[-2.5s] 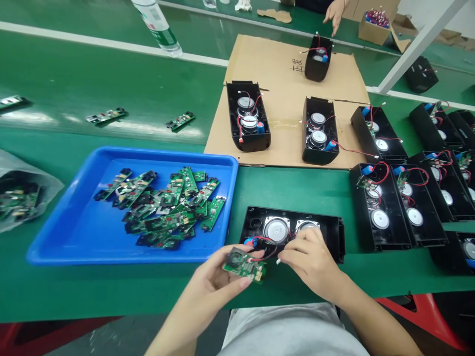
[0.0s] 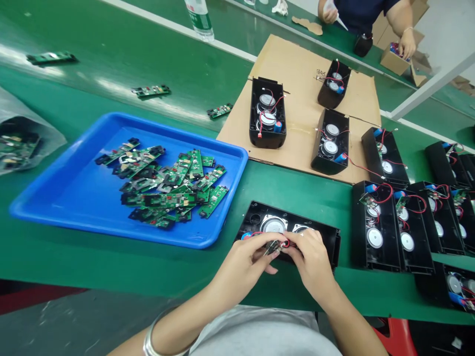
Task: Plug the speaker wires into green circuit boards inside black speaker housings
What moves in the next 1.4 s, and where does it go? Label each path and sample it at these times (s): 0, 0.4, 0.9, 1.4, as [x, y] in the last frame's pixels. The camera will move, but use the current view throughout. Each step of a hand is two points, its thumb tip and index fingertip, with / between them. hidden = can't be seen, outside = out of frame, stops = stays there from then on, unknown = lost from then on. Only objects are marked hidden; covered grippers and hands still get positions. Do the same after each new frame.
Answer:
green circuit board: [272, 247] [268, 241] [259, 237] [272, 240]
left hand: [280, 251]/[289, 242] [276, 248]/[276, 232] [267, 245]/[260, 228] [281, 247]/[271, 227]
right hand: [287, 243]/[280, 238] [305, 234]/[301, 220] [297, 240]/[292, 225] [303, 247]/[295, 249]

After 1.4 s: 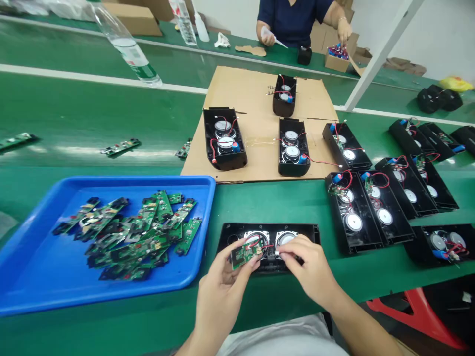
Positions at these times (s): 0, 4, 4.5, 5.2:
black speaker housing: [293, 146] hidden [281, 254] [276, 255]
green circuit board: [122, 147] [162, 137] [176, 141] [15, 250]
green circuit board: [185, 148] [185, 148] [179, 152] [29, 244]
left hand: [254, 258]/[245, 242] [174, 141]/[169, 136] [188, 142]/[184, 141] [20, 250]/[34, 236]

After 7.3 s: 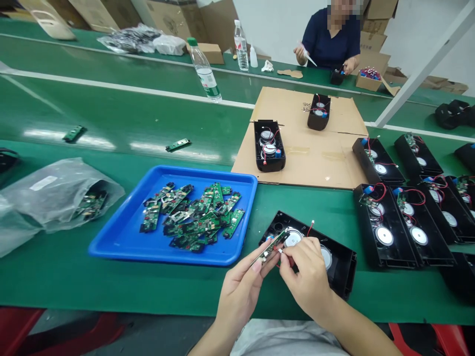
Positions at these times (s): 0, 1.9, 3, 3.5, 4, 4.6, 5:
green circuit board: [273, 245] [278, 260] [285, 267] [293, 245] [294, 242] [294, 236] [297, 241]
left hand: [262, 260]/[269, 243] [286, 268]/[279, 250] [296, 271]/[288, 261] [299, 251]/[300, 238] [298, 246]/[302, 235] [302, 242]/[308, 238] [300, 245]/[309, 238]
right hand: [285, 251]/[281, 264] [323, 304]/[334, 257] [324, 257]/[318, 261] [314, 238]/[307, 241] [315, 236]/[306, 239] [311, 240]/[307, 247] [305, 242]/[308, 250]

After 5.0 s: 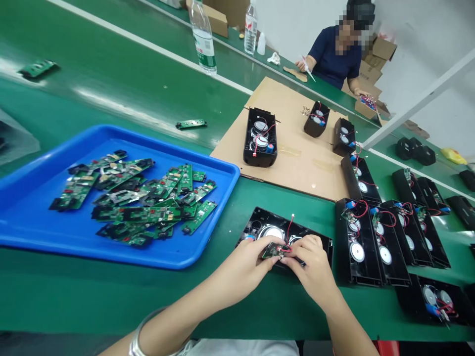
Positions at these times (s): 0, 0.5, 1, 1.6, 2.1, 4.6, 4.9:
green circuit board: [191, 124] [191, 124] [191, 124] [191, 124] [191, 124] [228, 117] hidden
left hand: [277, 257]/[288, 249] [275, 260]/[281, 253] [279, 250]/[278, 239] [293, 253]/[284, 244] [287, 254]/[287, 247] [224, 119]/[218, 122] unknown
right hand: [283, 253]/[284, 262] [281, 251]/[286, 243] [295, 252]/[293, 252] [295, 253]/[282, 259] [290, 259]/[278, 266] [354, 143]/[358, 140] [302, 133]/[305, 128]

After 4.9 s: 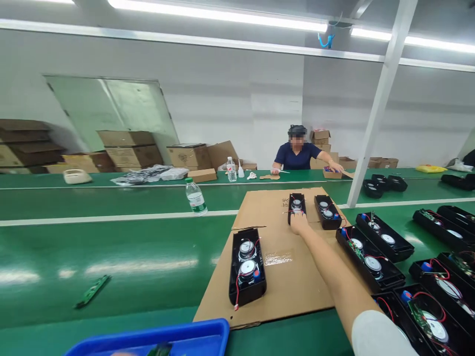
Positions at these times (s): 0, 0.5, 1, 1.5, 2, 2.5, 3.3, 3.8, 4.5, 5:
black speaker housing: [297, 208] [290, 257] outside outside outside stops
right hand: [284, 229]/[285, 222] [301, 259]/[300, 253] outside outside outside outside outside outside outside outside

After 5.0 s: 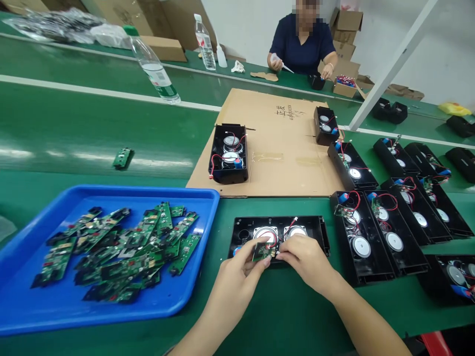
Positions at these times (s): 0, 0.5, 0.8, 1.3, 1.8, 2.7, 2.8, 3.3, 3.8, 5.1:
black speaker housing: [279, 239] [279, 239] [279, 239] [279, 239] [279, 239] [279, 239] [279, 239] [279, 239] [279, 239] [265, 244]
green circuit board: [264, 251] [267, 248] [264, 250] [265, 253] [260, 244] [264, 241] [264, 241] [262, 243] [263, 246] hidden
left hand: [273, 258]/[273, 241] [275, 255]/[280, 241] [273, 253]/[283, 239] [266, 258]/[281, 247] [265, 249]/[265, 237] [269, 247]/[273, 235] [269, 247]/[274, 233] [266, 248]/[275, 233] [267, 248]/[277, 238] unknown
right hand: [275, 250]/[277, 259] [280, 248]/[279, 259] [279, 247]/[276, 255] [274, 247]/[273, 253] [285, 227]/[285, 228] [283, 245]/[280, 255] [282, 246]/[280, 255] [283, 246]/[280, 256] [278, 245]/[277, 251] [288, 288]/[286, 221]

